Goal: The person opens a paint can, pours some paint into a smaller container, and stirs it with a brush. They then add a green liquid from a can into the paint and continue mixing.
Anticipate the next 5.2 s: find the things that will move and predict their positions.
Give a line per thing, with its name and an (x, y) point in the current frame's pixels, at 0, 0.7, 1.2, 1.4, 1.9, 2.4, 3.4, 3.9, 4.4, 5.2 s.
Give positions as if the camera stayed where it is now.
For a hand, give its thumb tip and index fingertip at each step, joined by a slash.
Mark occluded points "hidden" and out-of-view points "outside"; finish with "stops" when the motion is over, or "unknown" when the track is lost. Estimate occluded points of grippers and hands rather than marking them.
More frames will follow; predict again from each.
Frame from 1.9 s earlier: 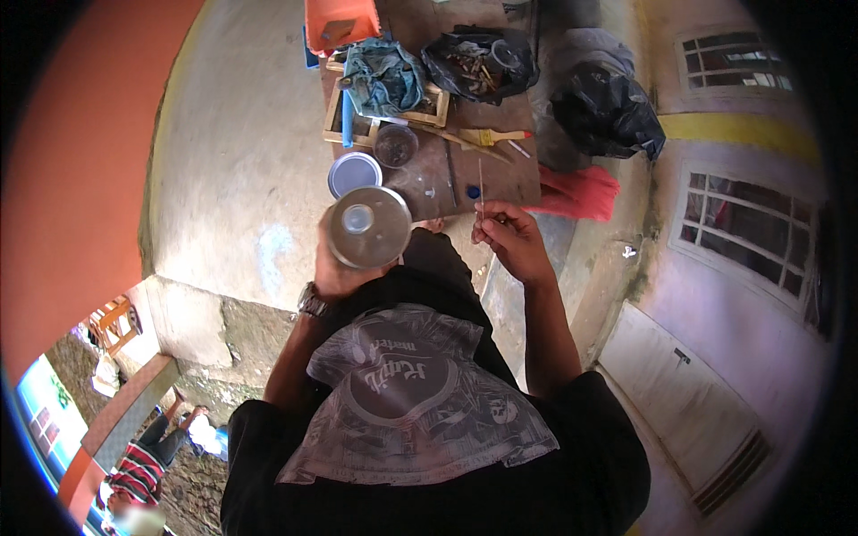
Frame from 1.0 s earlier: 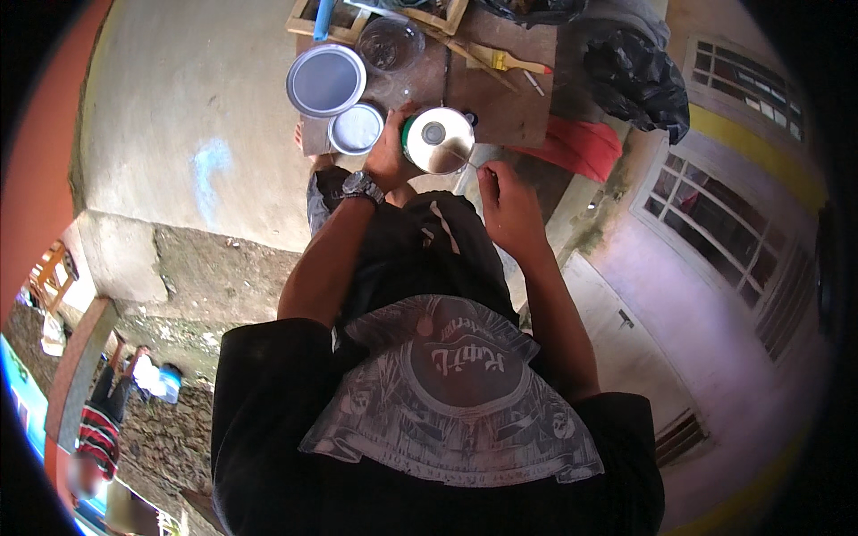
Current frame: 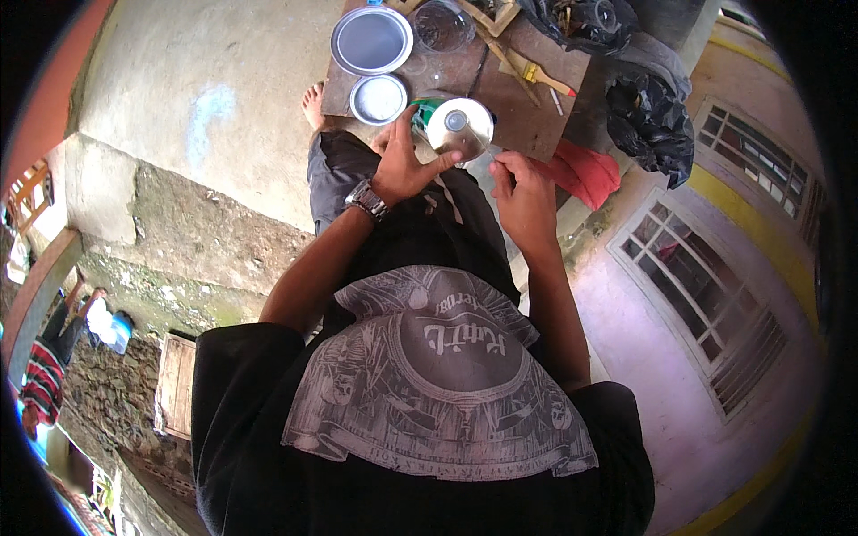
thin metal rod: (488, 149) (489, 139) (486, 120) (495, 129) (491, 129) (490, 119) (479, 108) (470, 141) (499, 113) (492, 103)
left hand: (459, 164)/(413, 107) (465, 148)/(409, 116) stops
right hand: (494, 167)/(499, 164) (492, 145)/(501, 148) (494, 131)/(495, 122) (506, 142)/(511, 135) (489, 146)/(503, 143) (481, 118)/(497, 122) (459, 85)/(471, 94) (450, 146)/(465, 167) (492, 98)/(499, 121) (478, 68)/(499, 100)

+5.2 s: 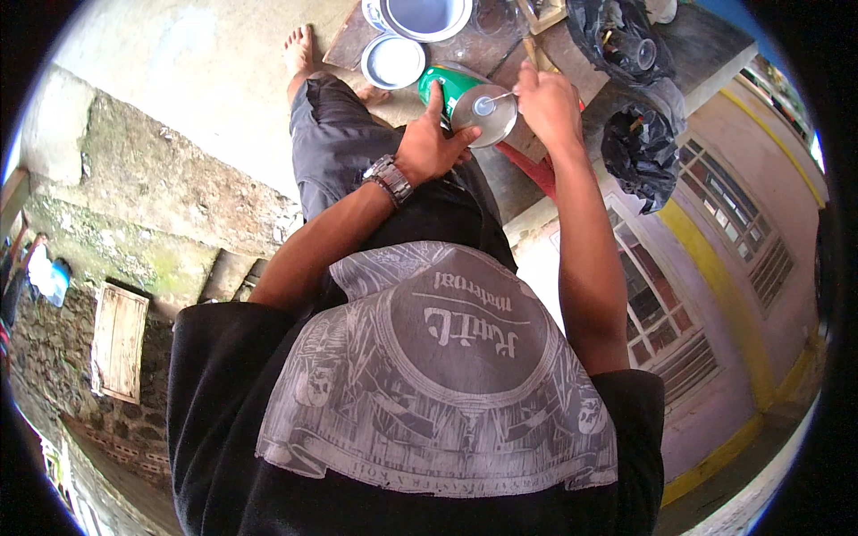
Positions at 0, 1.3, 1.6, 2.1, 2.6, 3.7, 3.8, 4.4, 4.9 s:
green and silver metal can: (468, 106) (465, 104) (466, 105) (480, 97) (488, 84) (509, 112) (509, 110) (515, 120) (532, 114)
thin metal rod: (507, 95) (511, 55) (511, 55) (511, 55) hidden hidden hidden hidden hidden
left hand: (476, 134)/(427, 89) (462, 140)/(420, 77) (450, 149)/(433, 71) (474, 149)/(445, 87) (469, 68)/(467, 85) (465, 70)/(500, 119) (464, 70)/(498, 119) (479, 86)/(501, 135) (499, 73)/(508, 129)
right hand: (515, 63)/(521, 97) (512, 119)/(530, 116) (463, 140)/(509, 97) (472, 139)/(511, 75) (472, 91)/(522, 38) (484, 106)/(536, 48) (483, 105)/(535, 46) (493, 102)/(536, 64) (514, 89)/(555, 60)

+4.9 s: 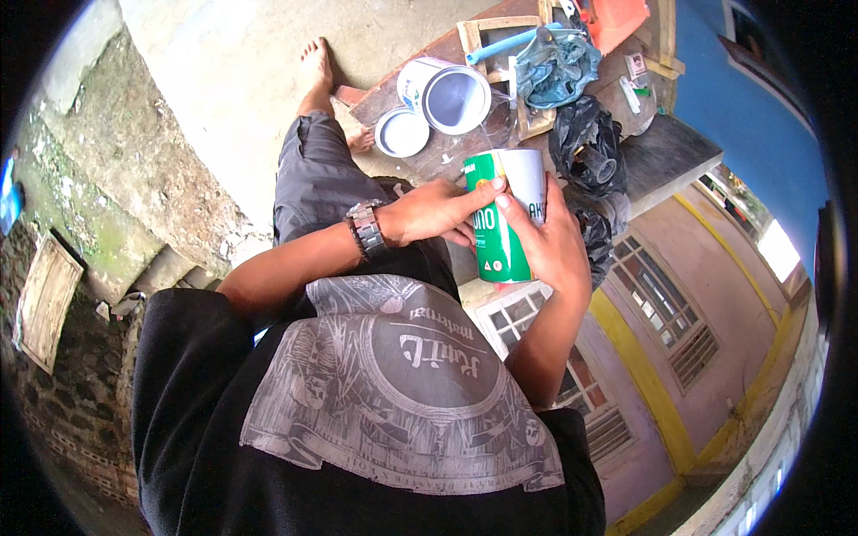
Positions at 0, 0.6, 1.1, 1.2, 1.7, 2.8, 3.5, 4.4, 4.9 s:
green and silver metal can: (507, 214) (492, 215) (487, 208) (485, 206) (495, 190) (513, 184) (506, 183) (488, 191) (474, 169)
left hand: (496, 182)/(481, 219) (478, 181)/(468, 224) (470, 176)/(465, 217) (468, 173)/(463, 215) (482, 154)/(469, 200) (501, 147)/(483, 193) (495, 145)/(479, 195) (479, 159)/(464, 196) (470, 161)/(444, 161)
right hand: (503, 197)/(535, 175) (487, 195)/(515, 172) (480, 190)/(514, 168) (478, 187)/(513, 164) (487, 168)/(521, 144) (508, 158)/(535, 146) (502, 158)/(531, 149) (492, 171)/(510, 166) (482, 176)/(509, 145)

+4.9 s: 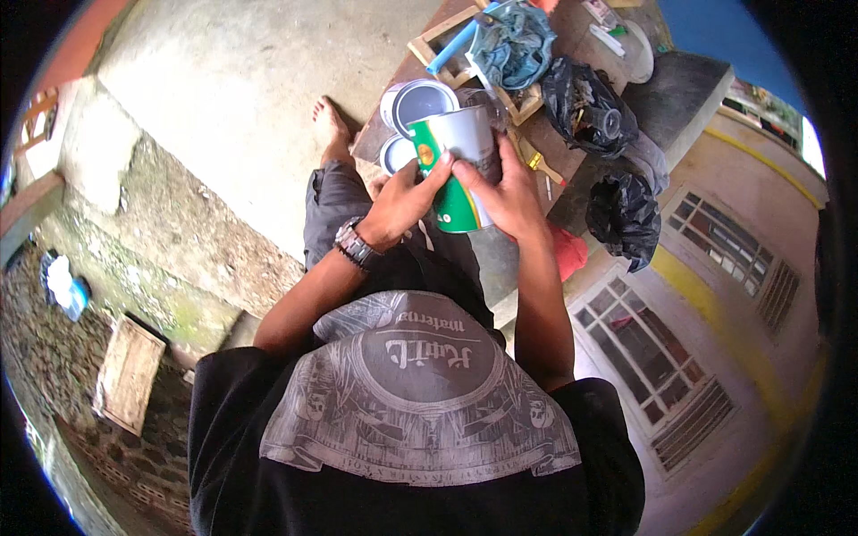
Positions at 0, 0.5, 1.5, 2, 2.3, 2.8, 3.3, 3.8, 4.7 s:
green and silver metal can: (459, 167) (436, 169) (251, 188) (238, 144) (236, 144) (211, 180) (198, 197) (204, 201) (222, 185)
wooden stick with paint-coated tip: (507, 123) (507, 123) (531, 148) (600, 146) (605, 241) (529, 154) (484, 146) (492, 139) (485, 143)
left hand: (447, 160)/(439, 170) (446, 227)/(431, 159) (300, 209)/(264, 182) (287, 165)/(254, 139) (285, 163)/(247, 137) (259, 188)/(222, 169) (240, 202)/(202, 188) (246, 206)/(210, 192) (267, 205)/(229, 181)
right hand: (457, 169)/(486, 134) (459, 207)/(476, 161) (560, 217)/(563, 214) (608, 263)/(608, 238) (629, 281)/(625, 241) (577, 173)/(570, 161) (462, 132)/(472, 129) (460, 118)/(472, 117) (457, 121)/(469, 121)

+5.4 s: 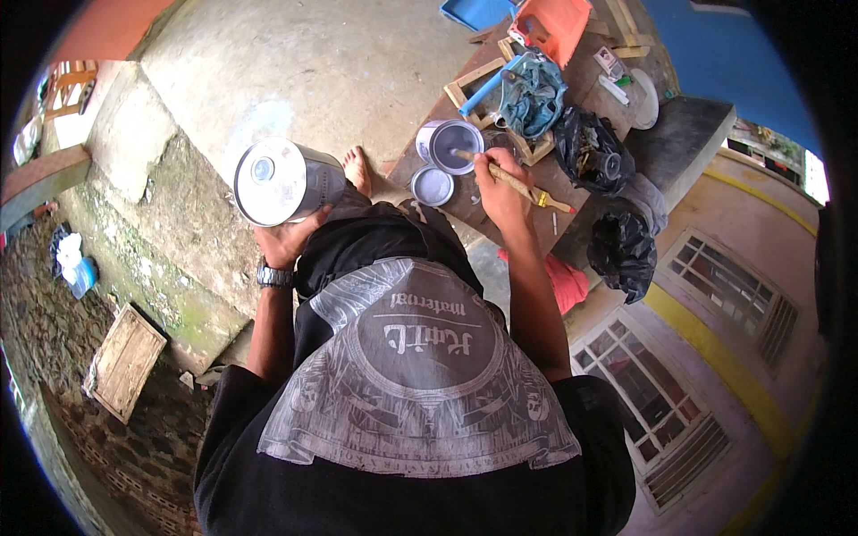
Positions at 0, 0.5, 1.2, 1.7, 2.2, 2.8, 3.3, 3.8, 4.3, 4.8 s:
green and silver metal can: (286, 182) (307, 173) (319, 170) (319, 169) (321, 167) (324, 166) (327, 167) (349, 159) (382, 154) (385, 161)
left hand: (326, 213)/(297, 186) (340, 215)/(317, 174) (350, 217)/(323, 165) (351, 214)/(325, 164) (351, 213)/(327, 163) (354, 213)/(333, 162) (354, 213)/(333, 160) (363, 211)/(350, 146) (376, 200)/(374, 128) (375, 192)/(384, 129)

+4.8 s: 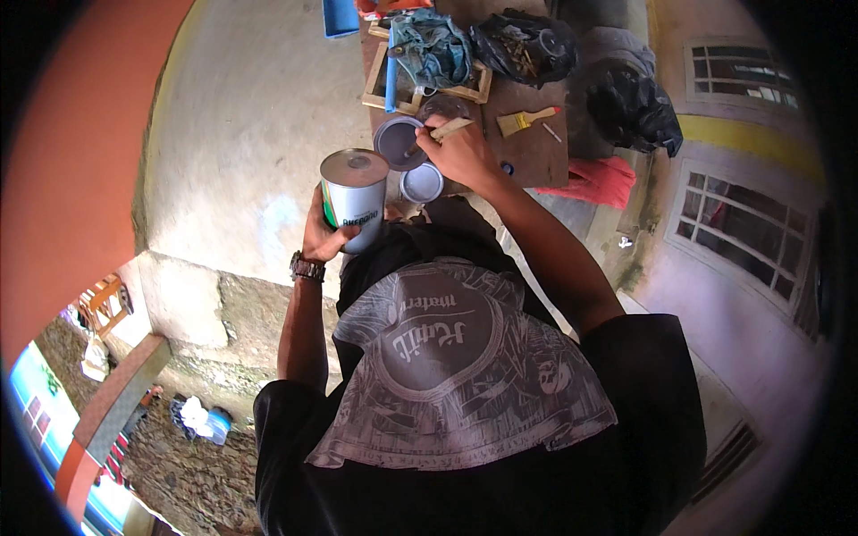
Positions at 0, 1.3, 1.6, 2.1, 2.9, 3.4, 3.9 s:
left hand: (362, 229)/(338, 176) (348, 190)/(356, 168) (347, 190)/(353, 171) (345, 186)/(349, 176) (344, 183)/(347, 174) (340, 180)/(342, 174) (337, 176)/(339, 175)

